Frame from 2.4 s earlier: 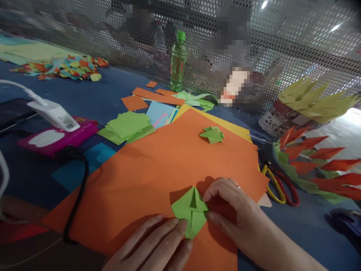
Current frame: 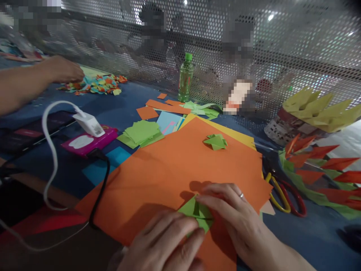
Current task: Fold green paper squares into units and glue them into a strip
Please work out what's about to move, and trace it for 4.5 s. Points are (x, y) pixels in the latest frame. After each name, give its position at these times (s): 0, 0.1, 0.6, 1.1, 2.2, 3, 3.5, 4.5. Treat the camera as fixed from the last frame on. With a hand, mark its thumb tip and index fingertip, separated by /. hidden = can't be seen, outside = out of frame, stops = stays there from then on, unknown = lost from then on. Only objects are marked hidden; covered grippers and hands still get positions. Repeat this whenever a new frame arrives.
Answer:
green folded paper square: (196, 215) (195, 214) (208, 195) (205, 202) stops
left hand: (193, 245)/(204, 234) (198, 248)/(209, 242) (185, 240)/(200, 227) (187, 236)/(197, 216) (190, 234)/(199, 217) (192, 234)/(199, 220) (195, 237)/(201, 219) (193, 231)/(204, 220)
right hand: (221, 214)/(197, 203) (221, 218)/(193, 208) (219, 207)/(214, 214) (214, 211)/(206, 215) (217, 215)/(206, 218) (218, 218)/(207, 221) (225, 216)/(207, 210) (223, 216)/(211, 219)

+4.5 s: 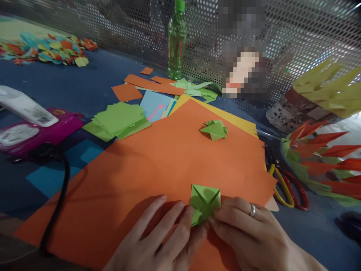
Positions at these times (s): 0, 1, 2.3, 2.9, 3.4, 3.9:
left hand: (188, 241)/(201, 225) (193, 266)/(196, 224) (181, 270)/(195, 237) (180, 248)/(194, 238) (178, 249)/(194, 236) (186, 258)/(201, 230)
right hand: (226, 228)/(211, 227) (226, 208)/(212, 215) (224, 226)/(209, 229) (221, 230)/(206, 227) (220, 233)/(204, 227) (220, 234)/(206, 230)

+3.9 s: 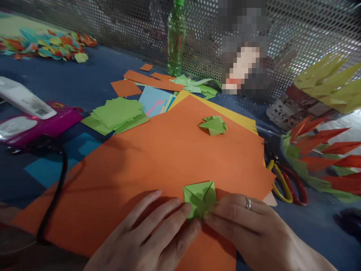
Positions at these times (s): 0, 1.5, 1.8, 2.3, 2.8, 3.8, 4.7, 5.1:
green folded paper square: (200, 201) (200, 203) (201, 205) (208, 201) (207, 203) (207, 202) stops
left hand: (181, 249)/(198, 223) (173, 239)/(194, 226) outside/(192, 224) outside/(210, 223) (185, 249)/(198, 222) outside/(196, 223) (186, 258)/(202, 220) (184, 235)/(201, 222)
right hand: (216, 226)/(202, 223) (234, 206)/(211, 205) (226, 202)/(201, 199) (221, 214)/(213, 222) (220, 216)/(208, 221) (224, 215)/(207, 216) (224, 220)/(215, 228) (220, 218)/(213, 224)

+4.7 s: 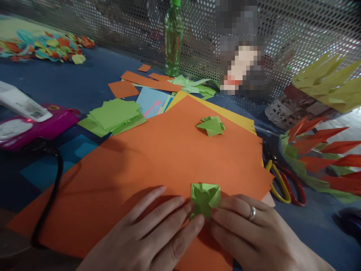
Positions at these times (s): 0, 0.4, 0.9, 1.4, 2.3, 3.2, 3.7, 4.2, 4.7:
green folded paper square: (205, 201) (205, 201) (206, 204) (205, 202) (206, 206) (201, 208) stops
left hand: (182, 261)/(199, 223) (181, 237)/(198, 224) (183, 239)/(199, 224) (179, 246)/(197, 223) (192, 253)/(195, 222) (177, 255)/(193, 226) (172, 252)/(195, 229) (171, 243)/(191, 227) (174, 265)/(190, 237)
right hand: (221, 223)/(212, 230) (217, 220)/(210, 226) (230, 222)/(214, 220) (224, 214)/(213, 225) (233, 205)/(209, 203) (215, 222)/(204, 223) (215, 226)/(204, 232) (212, 228)/(199, 230) (215, 228)/(201, 229)

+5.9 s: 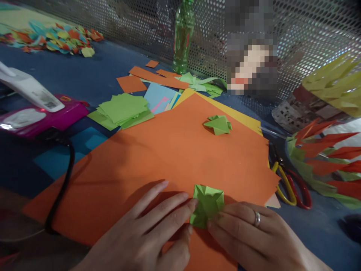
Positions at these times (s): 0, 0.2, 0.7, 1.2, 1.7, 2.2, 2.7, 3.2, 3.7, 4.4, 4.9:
green folded paper square: (208, 206) (207, 206) (208, 205) (207, 205) (208, 203) (207, 206) (210, 208) (209, 210) (209, 221) (208, 224) (223, 220)
left hand: (184, 242)/(192, 236) (179, 235)/(190, 235) (185, 248)/(199, 225) (187, 244)/(200, 226) (187, 234)/(203, 219) (181, 241)/(196, 223) (191, 264)/(198, 223) (195, 260)/(197, 219) (184, 230)/(200, 210) (189, 210)/(201, 210) (200, 206)/(198, 213)
right hand: (224, 230)/(210, 228) (226, 232)/(210, 230) (224, 227)/(207, 226) (227, 222)/(214, 228) (228, 221)/(215, 234) (229, 225)/(214, 228) (243, 207)/(214, 200) (233, 205)/(218, 210) (244, 227)/(228, 233) (230, 240)/(218, 232) (232, 212)/(225, 196)

